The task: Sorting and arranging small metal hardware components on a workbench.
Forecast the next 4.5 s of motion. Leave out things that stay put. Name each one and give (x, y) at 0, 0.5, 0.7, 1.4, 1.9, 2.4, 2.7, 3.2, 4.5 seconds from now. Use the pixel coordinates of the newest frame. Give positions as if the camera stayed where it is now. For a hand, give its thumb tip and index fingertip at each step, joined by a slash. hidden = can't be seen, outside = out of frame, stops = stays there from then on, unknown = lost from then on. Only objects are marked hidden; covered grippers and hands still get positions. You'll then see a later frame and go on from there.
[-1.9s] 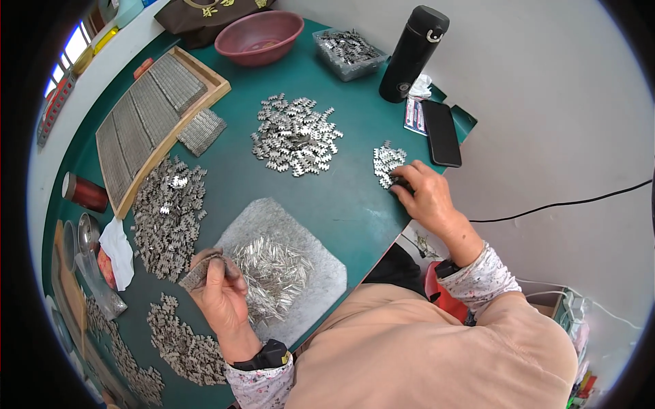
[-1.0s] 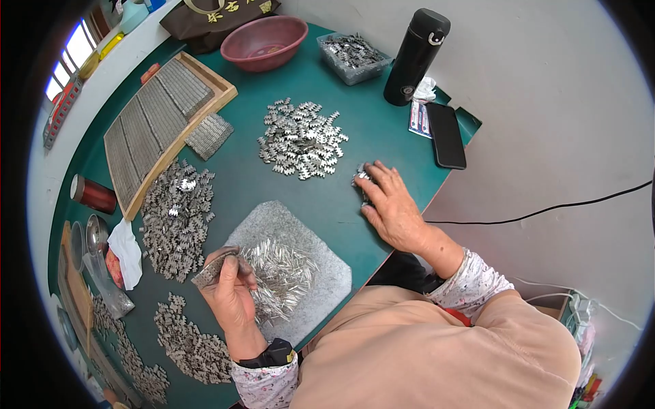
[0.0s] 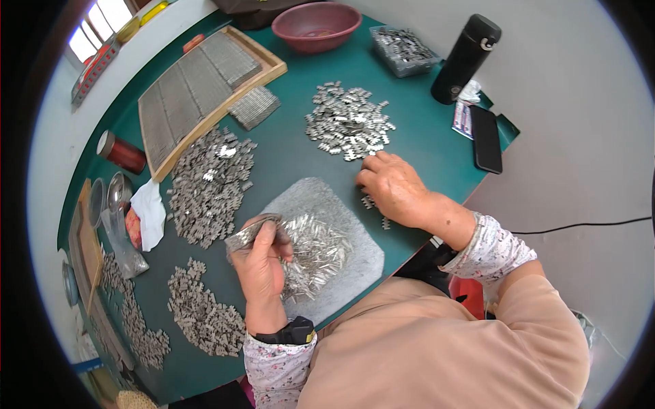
long metal watch band: (251, 232) (251, 231) (250, 234) (237, 239) (240, 236) (249, 234) (250, 236) (239, 236) (264, 235)
left hand: (267, 222)/(271, 217) (276, 221)/(277, 214) (277, 223)/(275, 216) (266, 225)/(268, 221) (269, 221)/(269, 217) (279, 223)/(277, 216) (283, 224)/(282, 219) (264, 220)/(269, 217) (292, 226)/(295, 221)
right hand: (372, 187)/(367, 182) (317, 199)/(316, 188) (295, 219)/(291, 207) (300, 213)/(291, 200) (327, 197)/(321, 190) (301, 215)/(290, 204) (297, 217)/(288, 207) (330, 215)/(322, 210) (309, 212)/(297, 207)

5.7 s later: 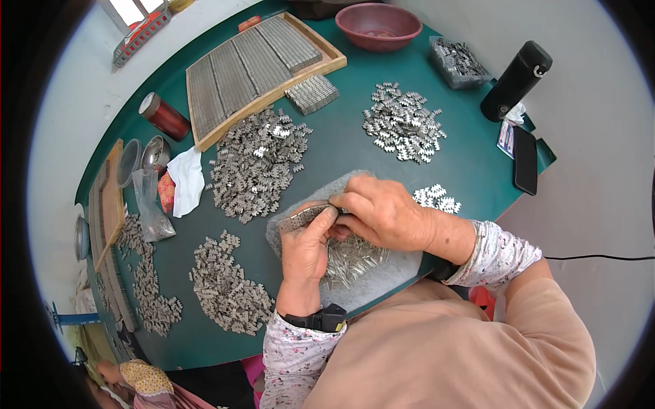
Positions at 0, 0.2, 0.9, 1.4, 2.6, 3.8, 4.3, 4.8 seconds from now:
long metal watch band: (306, 215) (304, 210) (319, 115) (318, 108) (314, 92) stops
short metal watch band section: hidden hidden hidden hidden (192, 274) (280, 196) stops
left hand: (330, 209)/(333, 204) (327, 202)/(328, 199) (308, 127)/(300, 126) (304, 121)/(292, 119) (197, 260)/(203, 262) (269, 192)/(285, 188) (270, 196)/(286, 189) (288, 202)/(289, 194)
right hand: (345, 223)/(341, 202) (343, 217)/(339, 197) (340, 109)/(342, 105) (340, 98)/(344, 89) (275, 278)/(266, 275) (307, 166)/(305, 161) (318, 173)/(310, 171) (319, 177)/(319, 167)

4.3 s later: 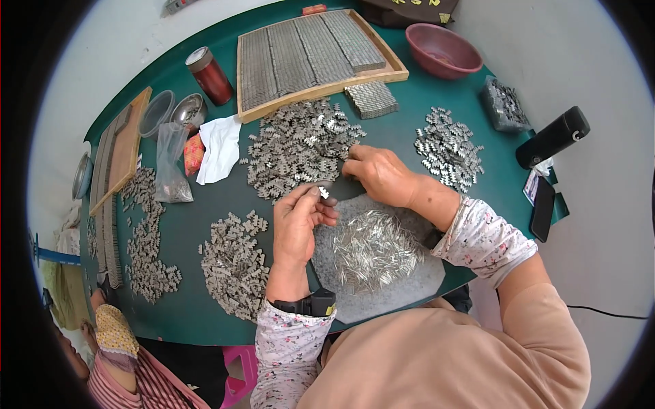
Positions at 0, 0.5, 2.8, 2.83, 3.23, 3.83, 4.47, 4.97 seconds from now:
short metal watch band section: (321, 192) (319, 194) (299, 197) (299, 197) (294, 198) (322, 194) (334, 204) (311, 195)
left hand: (313, 188)/(329, 185) (329, 199)/(330, 190) (302, 192)/(304, 192) (302, 192)/(305, 192) (305, 194)/(305, 192) (323, 196)/(325, 192) (336, 206)/(341, 201) (312, 196)/(316, 192)
right hand: (360, 177)/(353, 173) (360, 181)/(363, 172) (337, 189)/(335, 181) (336, 191)/(334, 183) (353, 181)/(348, 175) (340, 188)/(337, 183) (361, 198)/(357, 191) (346, 184)/(347, 176)

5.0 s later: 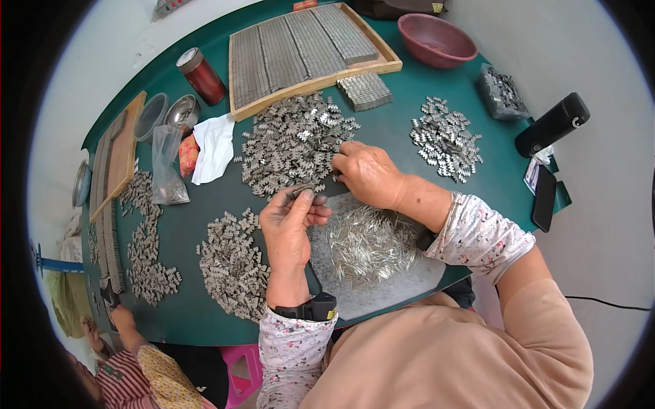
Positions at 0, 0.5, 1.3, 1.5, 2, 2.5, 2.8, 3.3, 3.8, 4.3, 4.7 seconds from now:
short metal watch band section: (305, 190) (321, 191) (347, 192) (347, 197) (357, 200) (369, 207) (370, 207) (357, 205) (334, 192) (331, 192) (325, 190)
left hand: (306, 191)/(310, 187) (321, 191)/(327, 187) (350, 190)/(357, 189) (350, 195)/(354, 192) (358, 199)/(364, 198) (375, 209)/(380, 205) (375, 211)/(380, 207) (354, 200)/(363, 197) (329, 189)/(339, 190) (324, 186)/(334, 189) (320, 187)/(330, 188)
right hand: (342, 178)/(342, 169) (343, 191)/(339, 178) (402, 187)/(395, 179) (405, 213)/(399, 206) (398, 209)/(397, 203) (392, 200)/(392, 193) (393, 203)/(392, 195) (373, 212)/(371, 198) (378, 220)/(385, 200) (380, 203)/(380, 193) (375, 207)/(374, 200)

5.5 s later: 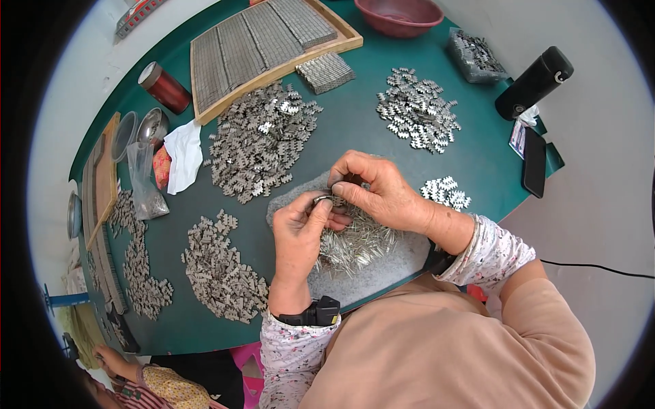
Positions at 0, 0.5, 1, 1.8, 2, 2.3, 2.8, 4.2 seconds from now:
short metal watch band section: (324, 199) (326, 201) (325, 199) (315, 202) (293, 192) (284, 190) (289, 189) (324, 196)
left hand: (328, 201)/(338, 198) (331, 202)/(341, 199) (329, 201)/(337, 197) (311, 197)/(325, 191) (286, 193)/(300, 188) (279, 191)/(290, 187) (282, 190)/(296, 186) (320, 197)/(331, 193)
right hand: (339, 187)/(335, 181) (336, 188)/(332, 184) (336, 187)/(333, 182) (328, 210)/(319, 193) (328, 189)/(319, 174) (342, 191)/(338, 187) (366, 179)/(367, 173) (358, 173)/(354, 165)

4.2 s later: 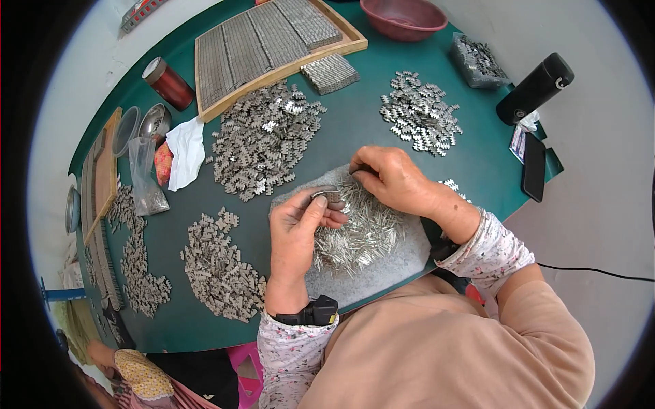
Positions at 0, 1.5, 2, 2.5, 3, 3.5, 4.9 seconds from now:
short metal watch band section: (326, 195) (336, 204) (335, 204) (334, 199) (339, 202) (335, 195) (312, 196)
left hand: (323, 197)/(334, 193) (339, 204)/(349, 208) (322, 203)/(337, 194) (322, 205)/(331, 195) (325, 203)/(327, 197) (327, 200)/(326, 198) (302, 193)/(315, 190)
right hand: (361, 174)/(357, 166) (347, 198)/(347, 194) (339, 217)/(323, 186) (336, 216)/(323, 181) (342, 214)/(329, 185) (343, 205)/(328, 182) (319, 208)/(304, 184)

